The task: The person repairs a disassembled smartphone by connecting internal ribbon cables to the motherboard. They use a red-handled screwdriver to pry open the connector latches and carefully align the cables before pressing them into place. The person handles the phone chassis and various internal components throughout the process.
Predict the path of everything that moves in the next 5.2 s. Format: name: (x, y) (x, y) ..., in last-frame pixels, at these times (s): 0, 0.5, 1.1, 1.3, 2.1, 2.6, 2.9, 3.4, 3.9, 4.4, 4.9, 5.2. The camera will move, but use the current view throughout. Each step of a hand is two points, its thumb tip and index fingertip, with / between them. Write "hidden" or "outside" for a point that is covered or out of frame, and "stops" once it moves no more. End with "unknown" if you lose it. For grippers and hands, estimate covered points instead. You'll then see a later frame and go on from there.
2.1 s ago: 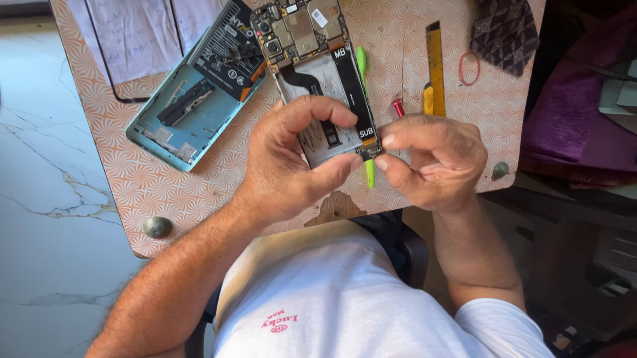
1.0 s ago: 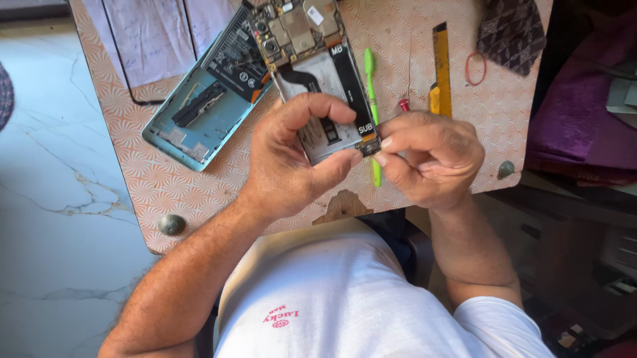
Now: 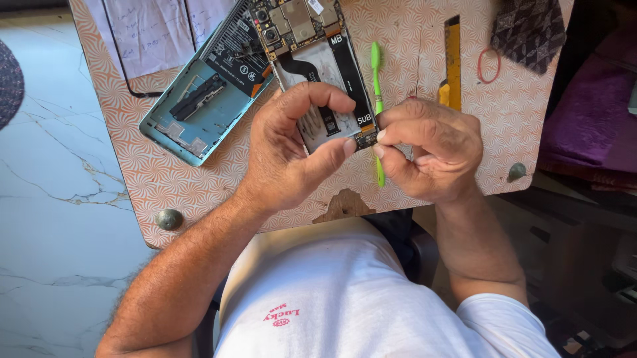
opened smartphone chassis: (313, 69) (312, 71) (309, 74) (308, 75) (307, 71) (293, 64) (296, 55) (335, 151) (350, 158) (361, 142) stops
left hand: (351, 147)/(346, 111) (354, 140)/(340, 113) (350, 142)/(335, 117) (350, 144)/(334, 118) (351, 141)/(330, 113) (356, 137)/(326, 114) (336, 136)/(331, 98) (361, 231)/(357, 206) (370, 128)/(368, 110) (358, 115)/(358, 88) (356, 116)/(359, 89) (356, 119)/(358, 94)
right hand: (377, 142)/(385, 135) (375, 146)/(378, 140) (371, 150)/(373, 143) (371, 151)/(372, 144) (374, 149)/(382, 128) (361, 145)/(385, 111) (367, 132)/(375, 106) (403, 133)/(388, 109) (393, 129)/(381, 102) (380, 110)/(373, 88) stops

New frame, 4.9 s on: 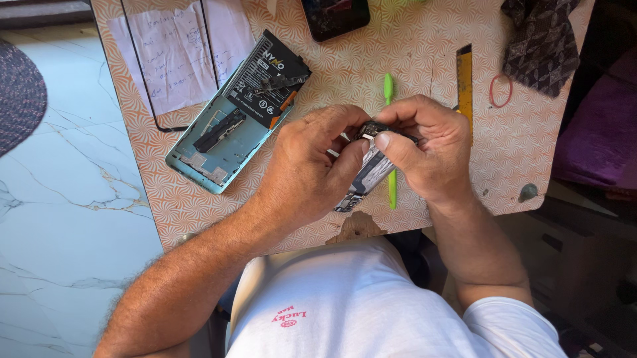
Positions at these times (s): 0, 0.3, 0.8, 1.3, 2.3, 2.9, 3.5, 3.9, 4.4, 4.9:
opened smartphone chassis: (366, 168) (367, 169) (367, 169) (366, 171) (367, 182) (363, 180) (362, 184) (363, 185) (372, 189) (372, 179)
left hand: (364, 146)/(367, 122) (364, 149)/(365, 126) (361, 148)/(364, 127) (363, 146)/(364, 127) (370, 159)/(371, 140) (372, 158)/(375, 138) (373, 164)/(377, 144) (372, 163)/(376, 145) (375, 166)/(385, 150) (378, 151)/(382, 136)
right hand: (382, 137)/(382, 120) (383, 138)/(380, 122) (382, 140)/(382, 123) (386, 138)/(384, 118) (388, 154)/(403, 142) (387, 143)/(396, 138) (394, 145)/(402, 143) (394, 145)/(405, 141) (401, 160)/(400, 134) (403, 152)/(398, 131)

